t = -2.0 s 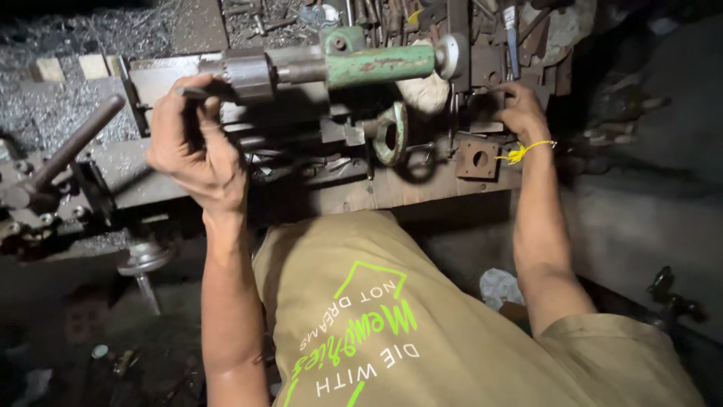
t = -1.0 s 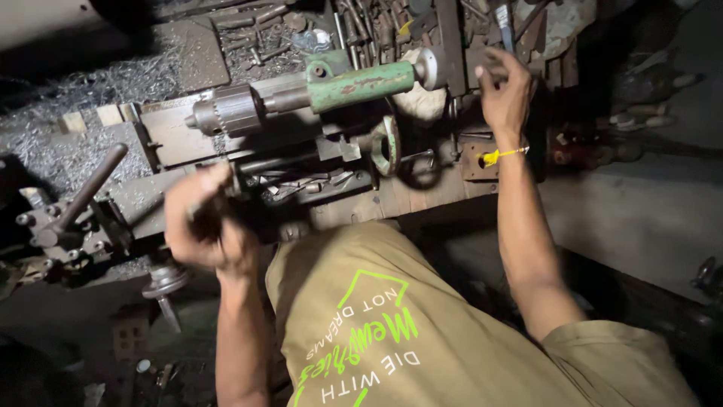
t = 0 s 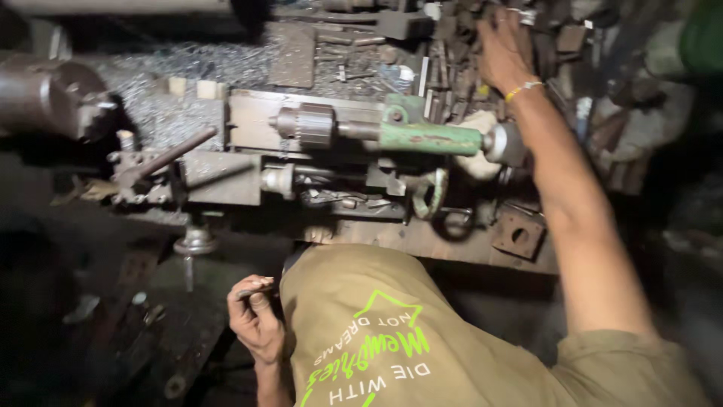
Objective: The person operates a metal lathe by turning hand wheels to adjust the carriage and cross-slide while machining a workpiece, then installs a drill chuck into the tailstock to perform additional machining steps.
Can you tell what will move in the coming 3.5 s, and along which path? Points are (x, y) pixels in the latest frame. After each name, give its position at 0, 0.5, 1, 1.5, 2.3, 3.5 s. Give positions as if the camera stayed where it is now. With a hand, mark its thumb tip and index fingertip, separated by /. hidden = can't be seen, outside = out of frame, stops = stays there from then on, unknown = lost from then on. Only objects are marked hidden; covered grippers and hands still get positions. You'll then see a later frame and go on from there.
small steel punch: (254, 291) (254, 292) (256, 300) (254, 299) (269, 233) (263, 239)
rusty metal cylinder: hidden hidden (488, 10) (522, 39) (514, 112) (392, 174)
left hand: (260, 289)/(260, 286) (258, 291)/(260, 286) (261, 298)/(263, 293) (258, 296)/(260, 292) (274, 236)/(276, 227) (266, 236)/(258, 229)
right hand: (488, 55)/(483, 24) (497, 40)/(493, 33) (494, 41)/(482, 38) (541, 28)/(544, 18) (552, 104)/(524, 100) (388, 181)/(394, 144)

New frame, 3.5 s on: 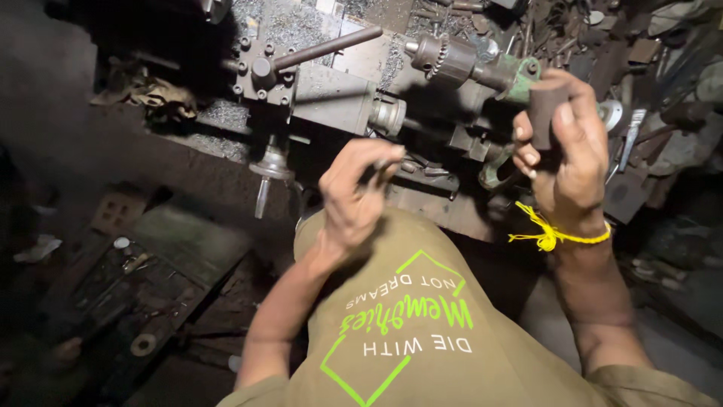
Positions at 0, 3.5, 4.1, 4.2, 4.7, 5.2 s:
small steel punch: (386, 165) (405, 60) (406, 66) (403, 66) (404, 68) (409, 64)
rusty metal cylinder: (548, 113) outside (419, 36) (413, 24) (408, 29) (417, 8)
left hand: (385, 164)/(391, 150) (405, 66)/(405, 42) (400, 76)/(409, 53) (404, 73)/(410, 50) (406, 70)/(406, 55) (410, 70)/(407, 52)
right hand: (553, 116)/(549, 86) (427, 29)/outside (412, 68)/(402, 5) (420, 58)/(410, 4) (408, 66)/(399, 11) (425, 57)/(406, 6)

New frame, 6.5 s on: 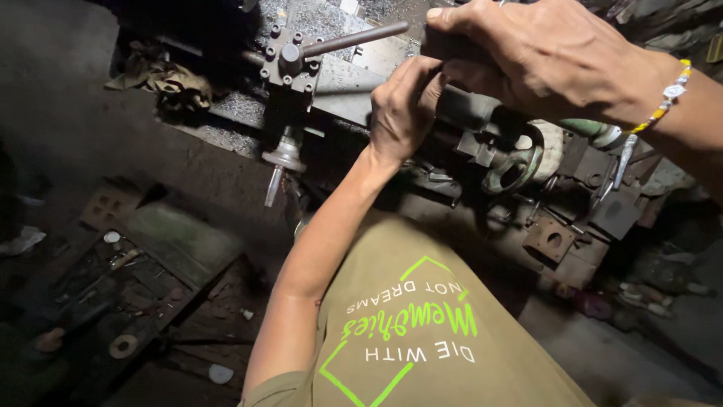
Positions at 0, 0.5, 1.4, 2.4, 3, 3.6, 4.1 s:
rusty metal cylinder: (452, 43) (469, 17) (481, 12) (469, 47) (462, 38) (466, 46) (485, 22)
right hand: (454, 83)/(446, 23) (461, 65)/(448, 16) (482, 63)/(471, 18) (493, 49)/(480, 16) (492, 66)/(466, 21) (474, 80)/(460, 23) (478, 72)/(471, 17)

